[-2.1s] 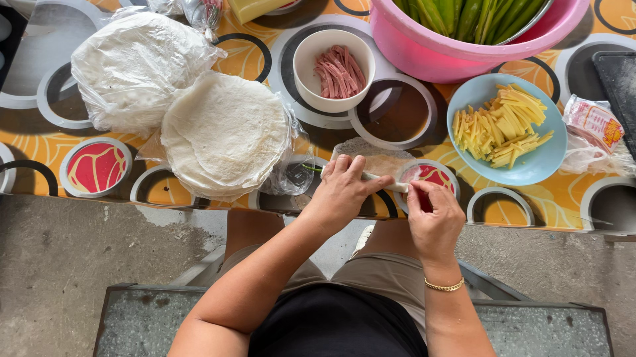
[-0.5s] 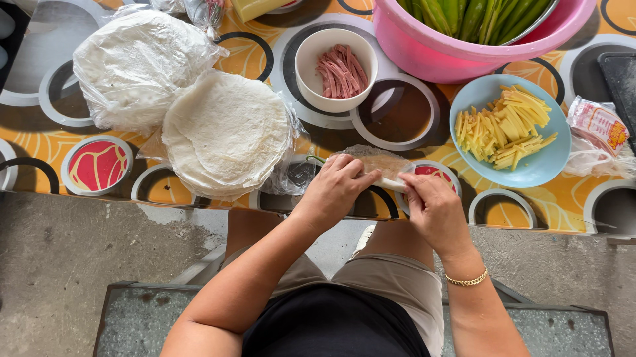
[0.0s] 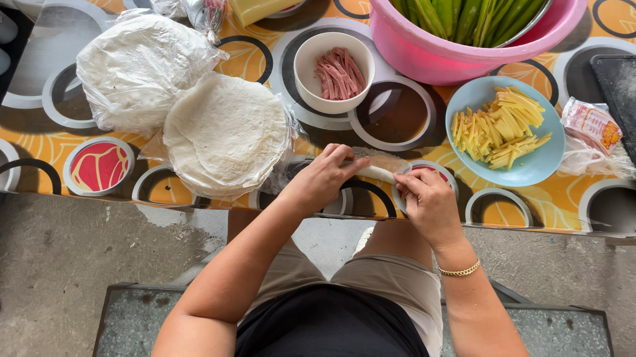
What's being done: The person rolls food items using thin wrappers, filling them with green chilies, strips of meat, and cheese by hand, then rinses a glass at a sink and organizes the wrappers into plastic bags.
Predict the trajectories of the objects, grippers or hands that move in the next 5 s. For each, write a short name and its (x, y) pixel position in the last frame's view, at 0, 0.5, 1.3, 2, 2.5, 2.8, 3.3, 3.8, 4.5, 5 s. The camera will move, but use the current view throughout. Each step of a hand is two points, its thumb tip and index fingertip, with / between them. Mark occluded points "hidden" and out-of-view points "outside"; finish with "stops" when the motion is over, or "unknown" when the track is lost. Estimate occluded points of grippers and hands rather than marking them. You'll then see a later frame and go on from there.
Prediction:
chili roll in thin white wrapper: (364, 169) (365, 168) (361, 168) (355, 171) (350, 178) (352, 177) (361, 172) stops
left hand: (337, 178)/(368, 159) (353, 177)/(369, 156) (382, 211)/(377, 170) (326, 167)/(341, 154) (328, 184)/(335, 165) (324, 175)/(336, 166) (354, 194)/(382, 170) (377, 205)/(379, 170) (377, 205)/(387, 175) (377, 203)/(387, 173)
right hand: (408, 188)/(396, 177) (405, 183)/(396, 174) (399, 184)/(393, 174) (391, 186)/(394, 179) (392, 192)/(393, 183) (393, 189)/(390, 178) (397, 187)/(392, 176) (401, 196)/(403, 167) (427, 184)/(432, 170) (452, 184)/(467, 164)

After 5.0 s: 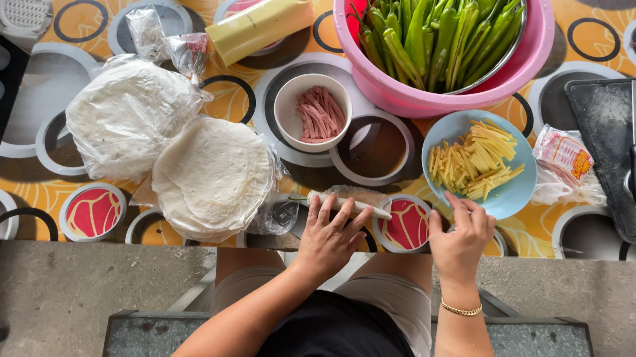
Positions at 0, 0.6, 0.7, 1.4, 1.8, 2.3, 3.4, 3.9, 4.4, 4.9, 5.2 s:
light blue plate of cheese strips: (479, 165) (424, 201) (421, 202) (414, 202) (391, 178) (391, 178) (391, 178) hidden hidden hidden hidden
left hand: (363, 234)/(370, 207) (359, 238)/(366, 209) (359, 239)/(365, 213) (380, 185)/(392, 156) (515, 182)/(532, 150) outside outside outside outside outside outside
right hand: (434, 213)/(446, 195) (382, 236)/(382, 225) (375, 238)/(375, 226) (448, 157)/(449, 146) (577, 171)/(572, 165) outside outside outside outside outside outside

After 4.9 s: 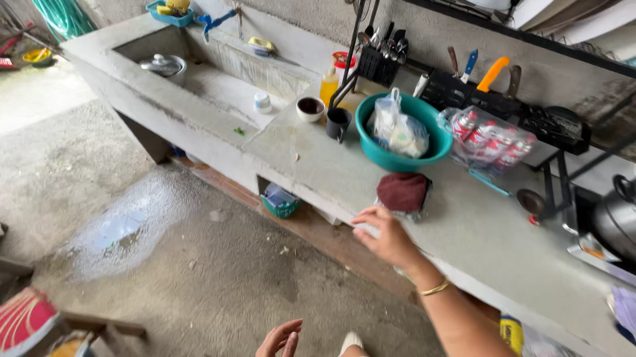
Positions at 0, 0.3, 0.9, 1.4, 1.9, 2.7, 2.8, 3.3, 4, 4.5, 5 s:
small clear glass bowl: hidden hidden hidden hidden hidden (296, 127) (293, 129) (300, 129) (285, 126) (227, 244) outside
blue faucet handle: (205, 20) (205, 20) (205, 20) (205, 20) (205, 20) (205, 20) (205, 20) (278, 40) (280, 56) hidden hidden
left hand: (293, 329)/(295, 323) (303, 249)/(306, 242) (381, 158)/(387, 150) (381, 152)/(388, 152) (352, 158)/(358, 157) (269, 93)/(263, 80) (273, 90)/(270, 78) (303, 88)/(301, 90) (260, 83)/(254, 72) outside outside
right hand: (354, 233)/(352, 223) (389, 101)/(386, 97) (434, 53)/(436, 51) (483, 63)/(490, 73) (553, 32)/(560, 33) (305, 119)/(302, 124) (302, 118)/(301, 126) (308, 113)/(304, 121) (298, 116)/(290, 122) (228, 217)/(217, 232) outside

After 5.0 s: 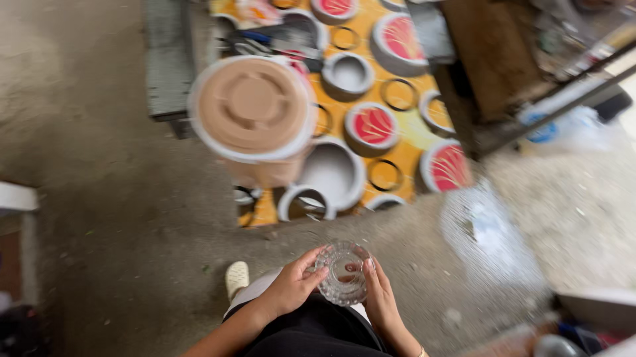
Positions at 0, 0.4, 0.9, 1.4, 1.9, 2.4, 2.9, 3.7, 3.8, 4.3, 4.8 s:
light blue plate of cheese strips: hidden hidden (238, 6) (238, 6) (238, 6) (238, 6) (238, 6) (238, 6) (238, 6) (245, 35) (245, 42)
small clear glass bowl: (344, 272) (228, 234) (163, 136) (160, 73) (194, 56) (219, 22) (261, 24) outside outside outside outside
left hand: (329, 270)/(331, 247) (222, 243)/(227, 225) (163, 159)/(172, 147) (164, 88)/(177, 83) (187, 69)/(197, 67) (188, 13)/(192, 12) outside outside outside outside outside/(263, 2)
right hand: (370, 263)/(357, 251) (263, 234)/(264, 223) (195, 158)/(206, 146) (184, 96)/(199, 91) (212, 78)/(224, 73) (230, 46)/(241, 42) (262, 44)/(274, 45) outside outside (248, 41)/(255, 46) (251, 52)/(256, 55)

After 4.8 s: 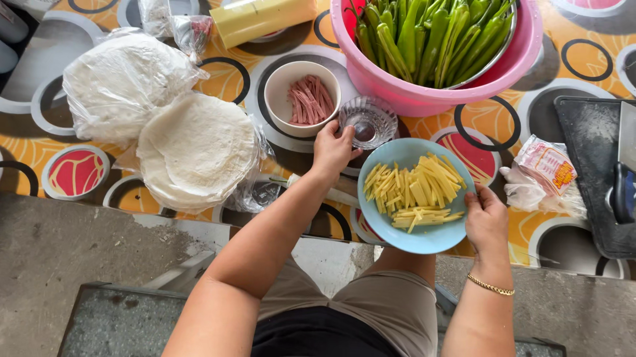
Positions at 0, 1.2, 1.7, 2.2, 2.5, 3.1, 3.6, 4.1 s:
chili roll in thin white wrapper: (329, 191) (324, 191) (324, 192) (317, 191) (313, 190) (314, 195) (315, 201) (312, 206)
light blue plate of cheese strips: (417, 195) (456, 156) stops
left hand: (353, 123)/(355, 121) (319, 210)/(335, 190) (317, 209)/(336, 189) (322, 208)/(335, 192) (326, 206)/(327, 195) (325, 209)/(329, 197) (302, 210)/(319, 198) (290, 217)/(297, 196)
right hand: (469, 192)/(468, 186) (349, 143)/(358, 117) (352, 219)/(360, 176) (332, 210)/(331, 158) (319, 209)/(313, 154) (316, 214)/(311, 150) (352, 216)/(343, 202) (351, 219)/(349, 208)

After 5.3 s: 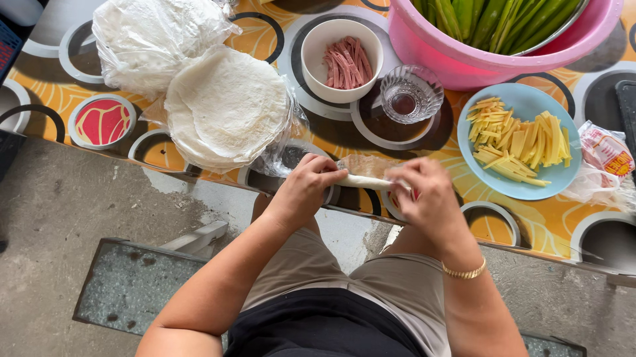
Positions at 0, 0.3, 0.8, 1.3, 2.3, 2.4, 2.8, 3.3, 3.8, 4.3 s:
chili roll in thin white wrapper: (364, 181) (365, 183) (347, 183) (352, 184) (367, 183) (366, 184) (366, 185) (368, 189) (369, 180) (371, 177)
left hand: (324, 182)/(346, 171) (322, 184)/(347, 174) (329, 179)/(332, 164) (331, 178)/(334, 176) (329, 185)/(351, 175) (328, 185)/(348, 174) (343, 194)/(369, 176) (340, 191)/(371, 177) (338, 181)/(362, 170) (348, 178)/(364, 165)
right hand: (395, 184)/(389, 172) (400, 126)/(403, 89) (347, 198)/(332, 176) (354, 190)/(351, 144) (401, 199)/(399, 186) (401, 198)/(398, 186) (402, 202)/(381, 179) (403, 203)/(378, 185) (403, 196)/(380, 176) (401, 192)/(382, 173)

